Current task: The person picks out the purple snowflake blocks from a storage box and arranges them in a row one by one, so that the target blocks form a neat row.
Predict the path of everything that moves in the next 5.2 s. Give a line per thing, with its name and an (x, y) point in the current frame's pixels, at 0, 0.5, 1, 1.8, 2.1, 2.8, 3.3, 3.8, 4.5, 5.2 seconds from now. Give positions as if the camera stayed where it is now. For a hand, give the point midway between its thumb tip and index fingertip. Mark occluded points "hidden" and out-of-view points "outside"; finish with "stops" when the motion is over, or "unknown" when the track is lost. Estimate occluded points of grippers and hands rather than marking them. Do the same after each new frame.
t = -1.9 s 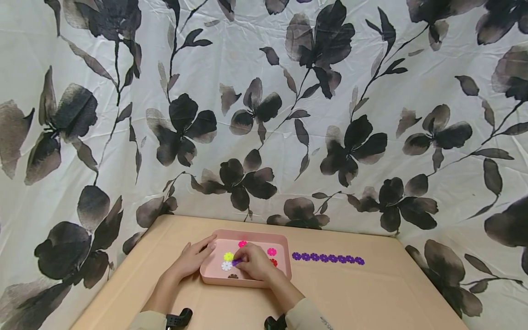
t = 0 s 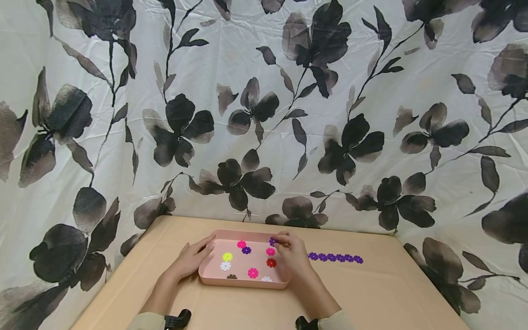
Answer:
purple snowflake block: (273, 242) (301, 239) (324, 237) (365, 247) (368, 250) (368, 259) stops
right hand: (272, 242) (301, 239) (324, 238) (367, 249) (371, 252) (372, 260) (372, 261) (363, 249) (317, 234) (285, 234)

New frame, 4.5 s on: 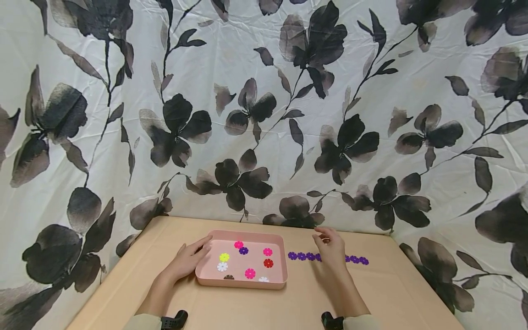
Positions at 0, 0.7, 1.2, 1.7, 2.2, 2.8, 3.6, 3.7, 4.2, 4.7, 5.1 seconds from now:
purple snowflake block: (243, 250) (243, 250) (243, 250) (243, 250) (243, 250) (245, 255) (246, 257) (246, 257) (247, 256) (267, 248) (286, 241)
right hand: (314, 234) (282, 234) (255, 244) (246, 247) (243, 249) (241, 258) (243, 260) (243, 260) (243, 257) (263, 249) (285, 242)

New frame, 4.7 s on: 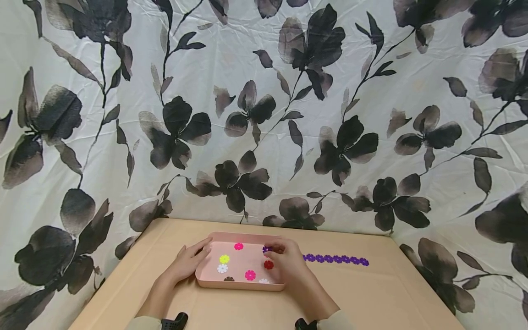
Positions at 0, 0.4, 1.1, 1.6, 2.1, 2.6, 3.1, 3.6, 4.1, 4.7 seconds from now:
purple snowflake block: (266, 249) (286, 243) (320, 236) (346, 242) (371, 254) (373, 259) (373, 260) (373, 261) (372, 262) hidden
right hand: (263, 251) (285, 244) (321, 236) (350, 243) (375, 256) (377, 261) stops

